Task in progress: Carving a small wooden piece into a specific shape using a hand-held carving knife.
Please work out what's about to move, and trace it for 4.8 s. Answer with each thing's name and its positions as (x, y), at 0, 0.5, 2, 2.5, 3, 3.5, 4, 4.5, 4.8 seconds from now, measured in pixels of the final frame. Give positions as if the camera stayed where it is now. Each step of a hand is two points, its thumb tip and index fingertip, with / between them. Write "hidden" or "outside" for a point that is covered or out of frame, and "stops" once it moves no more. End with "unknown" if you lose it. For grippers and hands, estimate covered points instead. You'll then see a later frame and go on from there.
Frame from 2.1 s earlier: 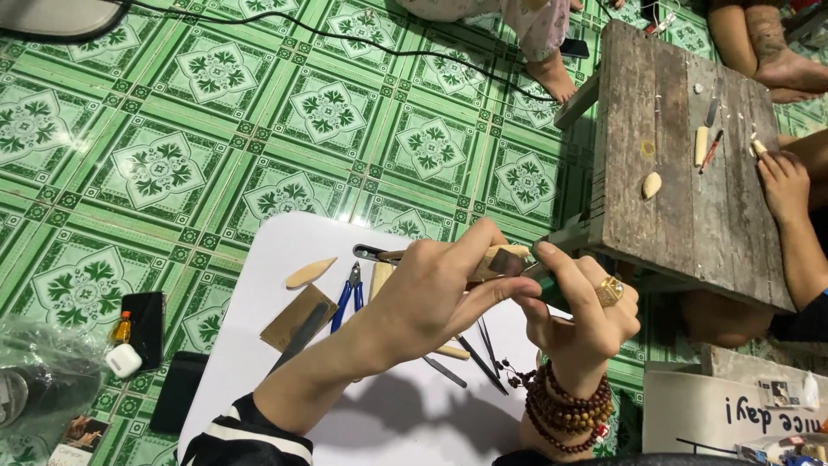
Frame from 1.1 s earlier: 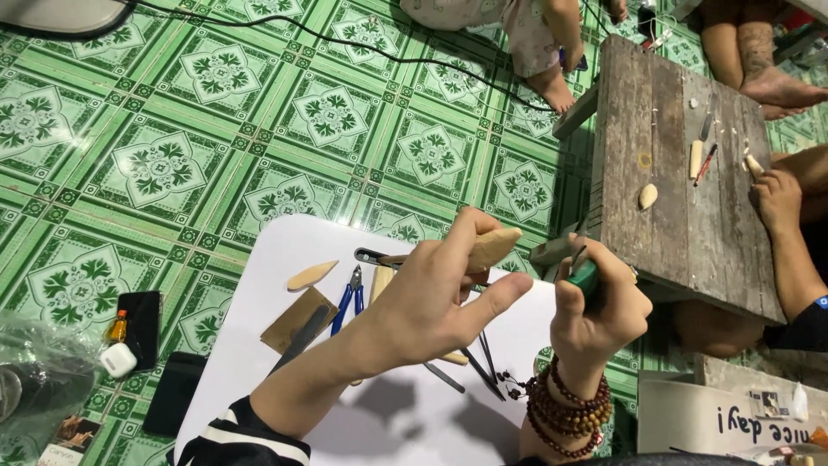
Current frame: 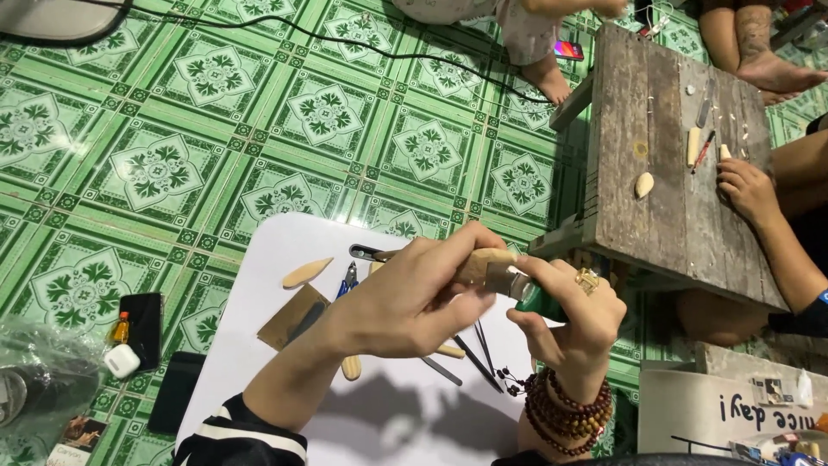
green-handled carving knife: (528, 291) (533, 273) (537, 288) (540, 297) (531, 282) (519, 283) (516, 284) (511, 281) (510, 279)
small pointed wooden workpiece: (486, 261) (477, 271) (495, 253) (525, 272) (517, 257) (497, 253) (493, 252) (487, 247) (487, 248)
left hand: (482, 298)/(502, 270) (510, 302)/(479, 273) (484, 273)/(522, 250) (520, 302)/(523, 261) (514, 297)/(520, 256) (506, 297)/(503, 259) (503, 293)/(501, 255) (484, 293)/(503, 256) (459, 280)/(500, 250)
right hand: (497, 307)/(518, 262) (522, 280)/(549, 247) (512, 299)/(542, 258) (520, 302)/(554, 261) (508, 289)/(544, 252) (498, 292)/(531, 257) (494, 294)/(525, 254) (489, 291)/(521, 250) (489, 291)/(519, 250)

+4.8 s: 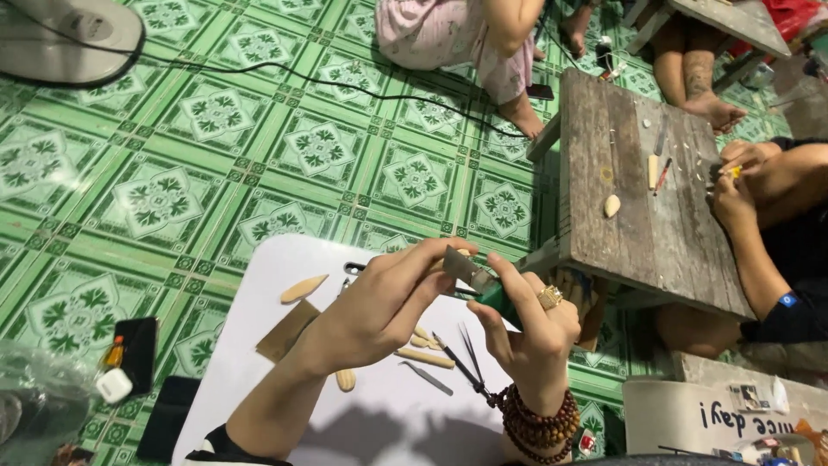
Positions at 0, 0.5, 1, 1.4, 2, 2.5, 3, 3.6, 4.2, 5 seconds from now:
green-handled carving knife: (485, 283) (416, 337) (424, 380) (412, 381) (405, 382) (404, 384) (403, 386) (402, 392) (407, 390) (410, 391)
small pointed wooden workpiece: (459, 254) (366, 326) (384, 361) (388, 358) (389, 361) (387, 366) (387, 369) (386, 374) (391, 372) (393, 371)
left hand: (436, 284)/(471, 254) (374, 332)/(379, 313) (391, 357)/(385, 351) (391, 362)/(386, 354) (390, 367)/(388, 346) (387, 370)/(386, 355) stops
right hand: (467, 295)/(492, 256) (414, 348)/(413, 318) (422, 399)/(427, 359) (419, 401)/(419, 366) (411, 400)/(407, 369) (412, 402)/(407, 373) (412, 403)/(407, 377) (413, 411)/(408, 381) (414, 407)/(411, 382) (411, 397)/(412, 387)

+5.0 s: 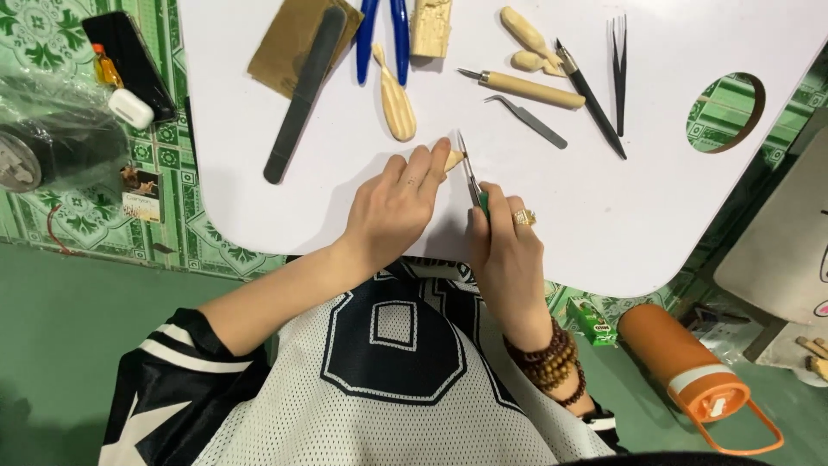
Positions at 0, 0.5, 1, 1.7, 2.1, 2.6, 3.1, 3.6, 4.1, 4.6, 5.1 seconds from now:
green-handled carving knife: (476, 192) (544, 146) (690, 222) hidden hidden hidden hidden hidden hidden hidden hidden
small pointed wooden workpiece: (450, 160) (467, 96) (610, 180) hidden hidden hidden hidden hidden hidden hidden hidden
left hand: (443, 161)/(445, 134) (456, 121)/(459, 84) (673, 284)/(646, 176) unknown
right hand: (475, 206)/(480, 181) (532, 171)/(537, 143) (669, 240)/(678, 173) unknown

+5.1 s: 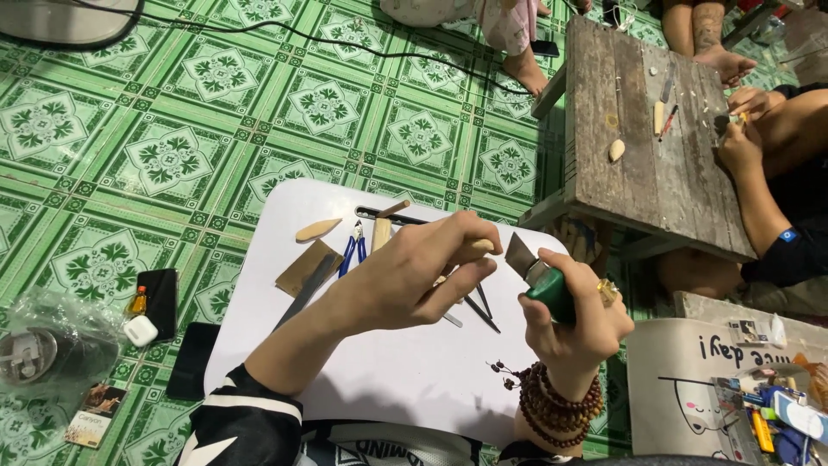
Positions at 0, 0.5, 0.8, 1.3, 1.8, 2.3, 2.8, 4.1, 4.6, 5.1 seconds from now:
green-handled carving knife: (542, 277) (527, 301) (522, 304) (520, 306) (517, 303) (513, 309) (508, 312) (511, 318) (506, 314) (549, 294)
small pointed wooden workpiece: (476, 247) (477, 268) (490, 269) (491, 274) (488, 277) (485, 279) (486, 286) (481, 289) stops
left hand: (487, 269)/(492, 248) (492, 295)/(507, 255) (500, 311)/(508, 267) (507, 328)/(504, 269) (506, 312)/(490, 279) (505, 333)/(493, 278) (504, 335)/(490, 288) (500, 348)/(477, 298) (496, 345)/(476, 302) (505, 339)/(468, 301)
right hand: (519, 287)/(544, 253) (507, 314)/(529, 273) (507, 319)/(527, 275) (506, 320)/(524, 277) (498, 319)/(518, 278) (495, 320)/(516, 278) (488, 319)/(512, 281) (502, 328)/(516, 282) (499, 317)/(518, 279) (533, 306)/(551, 269)

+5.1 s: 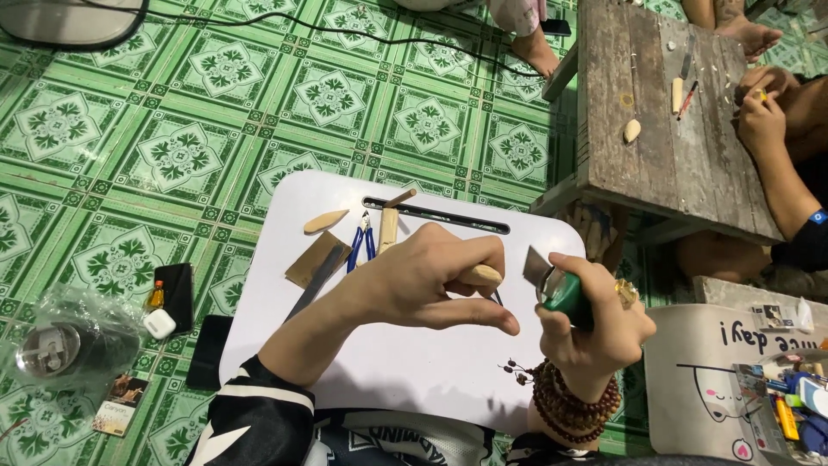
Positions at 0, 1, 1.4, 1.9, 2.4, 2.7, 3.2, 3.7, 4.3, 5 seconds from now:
green-handled carving knife: (555, 285) (524, 291) (525, 286) (562, 270) (541, 278) (530, 278) (530, 279) (544, 280) (521, 279) (533, 281)
small pointed wooden workpiece: (481, 274) (483, 271) (487, 265) (486, 249) (493, 240) (507, 246) (521, 248) (496, 244) (494, 249) (503, 282)
left hand: (509, 331)/(471, 293) (512, 307)/(498, 284) (512, 298)/(486, 276) (503, 257)/(521, 250) (486, 255)/(509, 236) (480, 276)/(520, 236) (510, 276)/(529, 228) (493, 261)/(506, 241) (498, 288)/(497, 249) (504, 291)/(510, 258)
right hand: (538, 297)/(557, 258) (507, 312)/(525, 250) (506, 296)/(536, 245) (541, 297)/(562, 239) (521, 290)/(546, 242) (510, 282)/(546, 243) (510, 283)/(549, 247) (525, 290)/(553, 249) (500, 283)/(535, 244) (515, 290)/(543, 248)

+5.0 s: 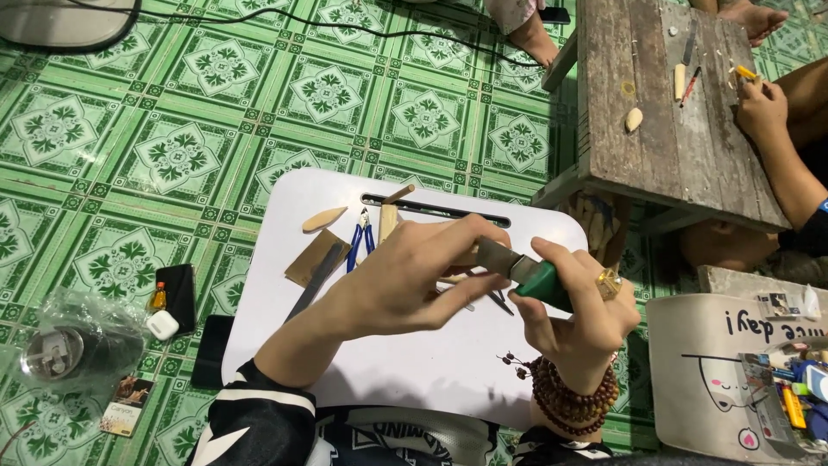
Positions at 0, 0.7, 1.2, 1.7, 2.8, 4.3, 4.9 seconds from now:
green-handled carving knife: (529, 274) (533, 248) (526, 290) (519, 286) (523, 285) (519, 293) (516, 300)
small pointed wooden workpiece: (497, 277) (507, 313) (493, 265) (500, 264) (508, 262) hidden (505, 279)
left hand: (498, 285)/(504, 251) (518, 335)/(496, 302) (511, 320)/(500, 265) (507, 310)/(501, 265) (514, 303)/(512, 255) (508, 300)/(505, 259) (513, 312)/(514, 264)
right hand: (511, 285)/(539, 240) (518, 264)/(553, 223) (513, 302)/(534, 253) (506, 295)/(527, 251) (503, 292)/(539, 252) (506, 309)/(525, 261) (496, 310)/(521, 265)

